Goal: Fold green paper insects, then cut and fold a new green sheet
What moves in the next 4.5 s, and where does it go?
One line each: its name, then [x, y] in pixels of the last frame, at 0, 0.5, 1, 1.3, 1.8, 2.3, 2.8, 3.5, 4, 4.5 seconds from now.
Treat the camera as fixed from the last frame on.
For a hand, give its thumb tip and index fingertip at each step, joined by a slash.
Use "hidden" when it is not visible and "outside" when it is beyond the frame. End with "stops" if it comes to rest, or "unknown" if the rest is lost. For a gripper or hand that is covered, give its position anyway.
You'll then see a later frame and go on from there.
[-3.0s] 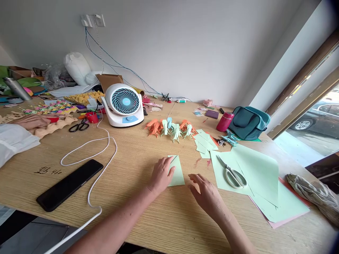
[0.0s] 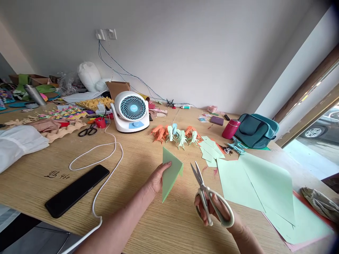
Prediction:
white-handled scissors: [207, 194] [201, 198] [201, 200] [200, 198] [200, 197] [200, 197] [199, 197] stops
right hand: [212, 193]/[197, 204] [206, 201]/[190, 213] [204, 199]/[190, 210] [204, 198]/[190, 208] [203, 197]/[193, 212] [201, 196]/[196, 212] [200, 197]/[195, 213] [198, 196]/[194, 211] stops

